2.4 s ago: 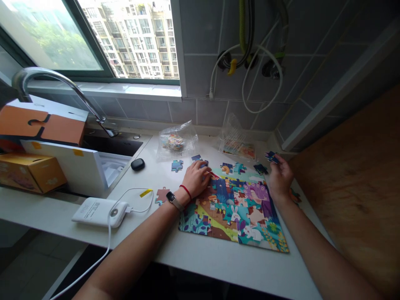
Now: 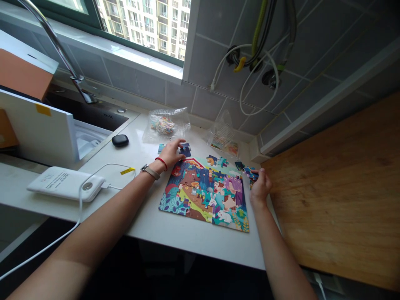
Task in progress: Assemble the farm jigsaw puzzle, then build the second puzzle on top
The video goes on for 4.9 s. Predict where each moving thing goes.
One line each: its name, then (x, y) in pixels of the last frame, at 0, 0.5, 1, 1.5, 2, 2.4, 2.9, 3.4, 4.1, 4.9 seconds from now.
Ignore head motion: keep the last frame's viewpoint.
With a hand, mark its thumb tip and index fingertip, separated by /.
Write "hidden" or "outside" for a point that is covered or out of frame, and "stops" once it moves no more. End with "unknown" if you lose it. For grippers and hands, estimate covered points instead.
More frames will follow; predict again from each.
dark blue jigsaw piece: (185, 150) (187, 148) (191, 142) (190, 148) (197, 154) (189, 156) (186, 158) (184, 158) (182, 156) (182, 159)
navy multicolored jigsaw piece: (251, 173) (249, 173) (248, 173) (247, 173) (247, 173) (244, 173) stops
left hand: (184, 156)/(186, 143) (190, 147)/(185, 146) (189, 142)/(186, 144) (189, 150)/(182, 148) (195, 153)/(188, 155) (184, 154)/(185, 150) (181, 157)/(181, 154) (189, 162)/(191, 159) (184, 158)/(187, 156) (184, 172)/(189, 157)
right hand: (263, 168)/(252, 172) (261, 168)/(250, 172) (259, 168)/(248, 171) (256, 167)/(246, 171) (255, 167)/(246, 172) (252, 167)/(243, 171) stops

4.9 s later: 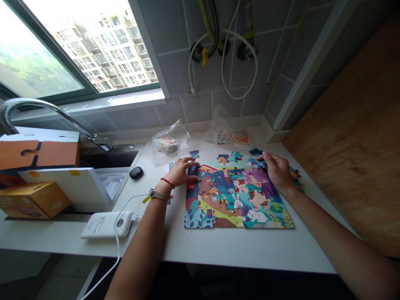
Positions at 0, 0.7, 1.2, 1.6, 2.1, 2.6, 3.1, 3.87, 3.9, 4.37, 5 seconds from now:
navy multicolored jigsaw piece: (259, 163) (255, 162) (254, 162) (253, 162) (253, 162) (253, 161) (251, 156) (232, 182) (232, 181) (231, 182) (253, 159)
left hand: (198, 181)/(199, 165) (199, 191)/(201, 165) (197, 187)/(201, 164) (196, 171)/(198, 159) (192, 163)/(194, 159) (195, 163)/(195, 162) (195, 162)/(195, 162) (196, 161)/(196, 163) (197, 161)/(196, 163) (196, 159)/(196, 162) (193, 158)/(194, 161)
right hand: (263, 152)/(256, 160) (260, 153)/(254, 161) (257, 154)/(253, 161) (257, 154)/(253, 161) (256, 155)/(252, 161) (257, 155)/(254, 158) (252, 160)/(259, 158) (236, 183)/(233, 183) (236, 183)/(233, 183) (234, 183)/(233, 183) (252, 161)/(253, 163)

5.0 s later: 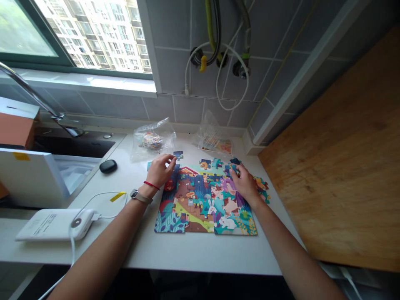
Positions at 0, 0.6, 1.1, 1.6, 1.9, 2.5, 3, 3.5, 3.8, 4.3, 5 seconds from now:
navy multicolored jigsaw piece: (233, 167) (239, 165) (244, 163) (251, 162) (252, 162) (246, 163) (245, 164) (238, 162) (236, 163) (233, 165) (212, 181)
blue patterned jigsaw piece: hidden hidden hidden hidden (161, 166) (161, 166) (161, 166) (162, 165) (162, 162) (161, 157) (200, 180)
left hand: (176, 159)/(176, 162) (178, 161)/(179, 164) (174, 163)/(169, 160) (173, 159)/(171, 157) (148, 146)/(158, 144) (135, 143)/(154, 147) (165, 154)/(162, 155) (167, 168)/(163, 159) (163, 168)/(164, 158) (163, 159)/(166, 153) (203, 181)/(201, 179)

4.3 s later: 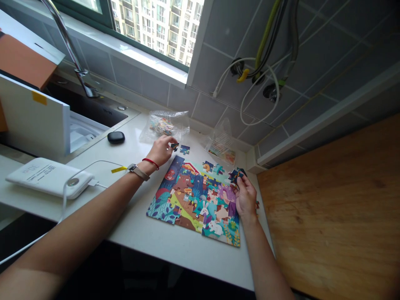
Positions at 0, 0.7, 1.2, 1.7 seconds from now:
navy multicolored jigsaw piece: (236, 176) (214, 184) stops
blue patterned jigsaw piece: (173, 146) (205, 180) stops
left hand: (172, 148)/(177, 144) (207, 182)/(203, 179) (209, 190)/(206, 184) (208, 189)/(205, 185)
right hand: (237, 177)/(239, 174) (218, 182)/(216, 181) (213, 185)/(213, 185) (214, 185)/(216, 187)

